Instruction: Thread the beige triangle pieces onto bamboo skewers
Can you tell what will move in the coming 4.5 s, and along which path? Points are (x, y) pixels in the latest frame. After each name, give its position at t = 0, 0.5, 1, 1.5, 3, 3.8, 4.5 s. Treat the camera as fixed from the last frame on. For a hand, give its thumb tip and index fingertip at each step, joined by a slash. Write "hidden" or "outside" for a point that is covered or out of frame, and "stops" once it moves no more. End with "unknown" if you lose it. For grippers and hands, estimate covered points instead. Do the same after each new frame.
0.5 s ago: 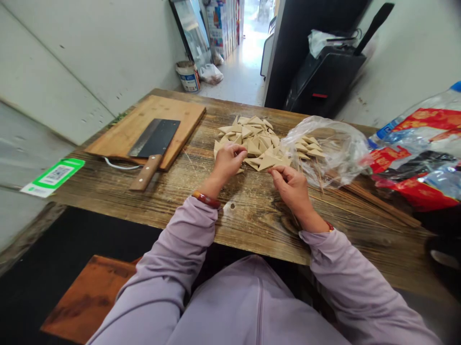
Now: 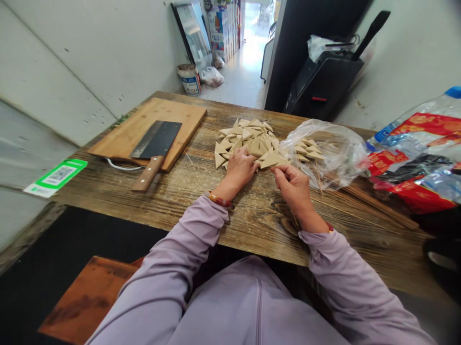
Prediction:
bamboo skewer: (286, 191) (286, 190) (284, 192) (279, 197) (277, 198) stops
beige triangle piece: (270, 160) (272, 159) (269, 163) (259, 170) (257, 171) stops
beige triangle piece: (255, 164) (258, 163) (244, 149) (245, 146) (244, 144) (247, 146) (245, 148)
left hand: (258, 164)/(255, 165) (257, 169)/(260, 164) (251, 155)/(242, 150) (242, 146)/(244, 146) (242, 145)/(243, 145) (247, 149)/(245, 148) (244, 143)/(245, 148)
right hand: (275, 170)/(270, 171) (276, 170)/(272, 173) (272, 173)/(268, 176) (265, 180)/(260, 181) (263, 181)/(257, 181) (263, 178)/(258, 179) (262, 182)/(256, 182)

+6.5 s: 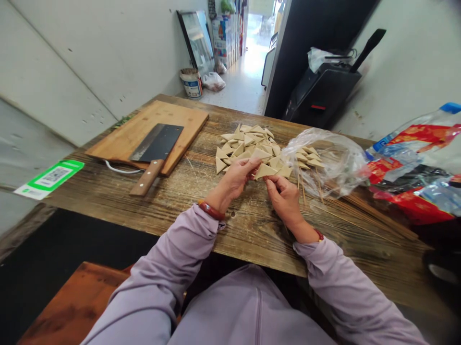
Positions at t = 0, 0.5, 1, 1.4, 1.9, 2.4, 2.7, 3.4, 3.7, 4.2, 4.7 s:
beige triangle piece: (260, 154) (259, 168) (260, 168) (264, 169) (253, 158) (257, 161) (259, 163) (258, 163) (267, 160) (266, 160) (257, 166)
left hand: (260, 157)/(260, 164) (265, 165)/(262, 168) (269, 167)/(265, 170) (270, 166)/(268, 168) (253, 151)/(251, 158) (259, 155)/(257, 163) (261, 156)/(258, 166) (252, 149)/(254, 156) (241, 154)/(243, 154) (241, 164)/(243, 161) (242, 148)/(241, 151)

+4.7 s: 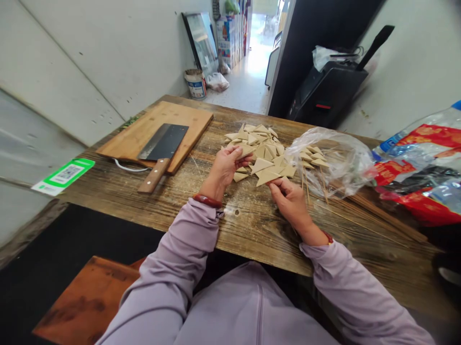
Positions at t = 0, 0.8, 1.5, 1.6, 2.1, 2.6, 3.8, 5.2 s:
left hand: (246, 147)/(245, 150) (244, 147)/(246, 149) (247, 146)/(246, 149) (248, 147)/(247, 150) (251, 150)/(251, 154) (253, 152)/(253, 155) (251, 147)/(250, 157) (243, 140)/(253, 150)

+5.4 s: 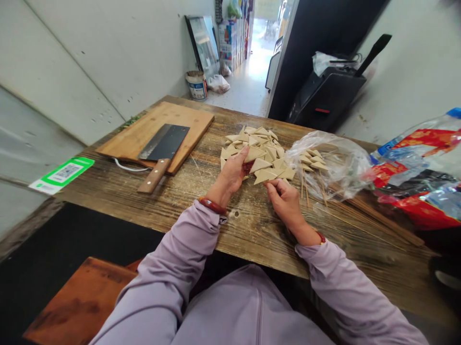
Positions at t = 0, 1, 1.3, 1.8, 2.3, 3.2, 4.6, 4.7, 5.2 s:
bamboo skewer: (281, 202) (299, 190) (344, 202) (334, 178) (323, 177) (320, 183) hidden hidden hidden
beige triangle piece: (263, 176) (289, 170) (333, 177) (328, 158) (320, 158) (321, 164) hidden hidden hidden
beige triangle piece: (259, 165) (286, 157) (330, 166) (325, 152) (318, 153) (319, 157) hidden hidden hidden
beige triangle piece: (254, 153) (287, 146) (334, 158) (326, 147) (318, 148) (321, 153) hidden hidden hidden
bamboo skewer: hidden hidden hidden hidden hidden (363, 211) (303, 214) (303, 213) (298, 211)
left hand: (250, 145)/(256, 154) (247, 140)/(253, 150) (249, 141)/(256, 150) (248, 140)/(255, 149) (248, 141)/(254, 150) (255, 150)/(257, 154) (257, 169)/(260, 170) (259, 172)/(261, 173) (258, 173)/(256, 174)
right hand: (268, 185)/(266, 190) (297, 189)/(291, 191) (338, 194)/(331, 197) (327, 165)/(324, 173) (319, 166)/(315, 171) (343, 205)/(337, 202) (287, 177)/(286, 176) (288, 177)/(287, 177) (282, 180)/(279, 180)

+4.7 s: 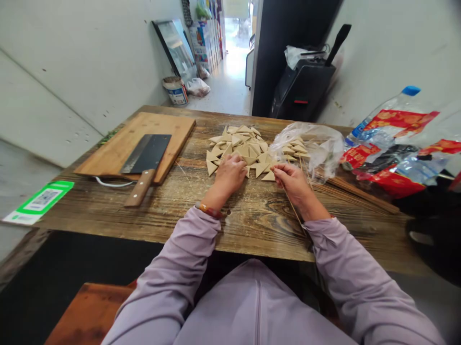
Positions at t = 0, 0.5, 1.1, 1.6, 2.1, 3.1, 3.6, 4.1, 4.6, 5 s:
bamboo skewer: (290, 202) (286, 201) (273, 195) stops
beige triangle piece: (246, 172) (248, 171) (248, 160) (249, 161) (250, 161) (253, 163) stops
left hand: (246, 170)/(248, 170) (245, 171)/(243, 172) (250, 159)/(244, 163) (253, 159)/(247, 164) stops
right hand: (271, 170)/(272, 170) (267, 174)/(265, 175) (262, 184)/(254, 176) (262, 185)/(253, 174) (263, 184)/(253, 173) (262, 182)/(253, 171) (262, 180)/(254, 174) (261, 181)/(254, 177) stops

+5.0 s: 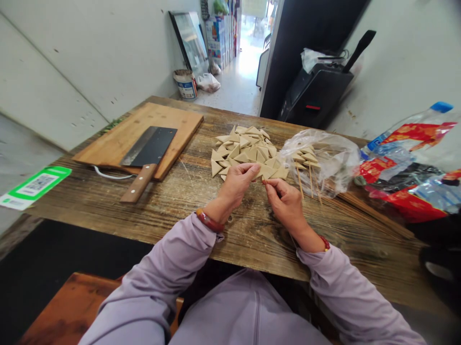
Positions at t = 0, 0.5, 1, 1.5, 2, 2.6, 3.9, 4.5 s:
bamboo skewer: (279, 206) (279, 205) (279, 205) (277, 207) (280, 206) (286, 210) (287, 210) (293, 209)
beige triangle piece: (264, 171) (265, 172) (267, 173) (257, 166) (266, 172) (269, 173) (272, 173) (279, 168)
left hand: (264, 166)/(262, 176) (265, 167)/(262, 178) (267, 169)/(264, 179) (259, 161)/(255, 174) (265, 168)/(262, 179) (245, 156)/(243, 159) (248, 155)/(248, 159) (259, 162)/(255, 164)
right hand: (268, 186)/(261, 187) (267, 184)/(261, 186) (267, 183)/(262, 187) (266, 188)/(261, 190) (268, 185)/(263, 189) (273, 185)/(267, 185) (274, 182)/(271, 186) (282, 175)/(278, 182)

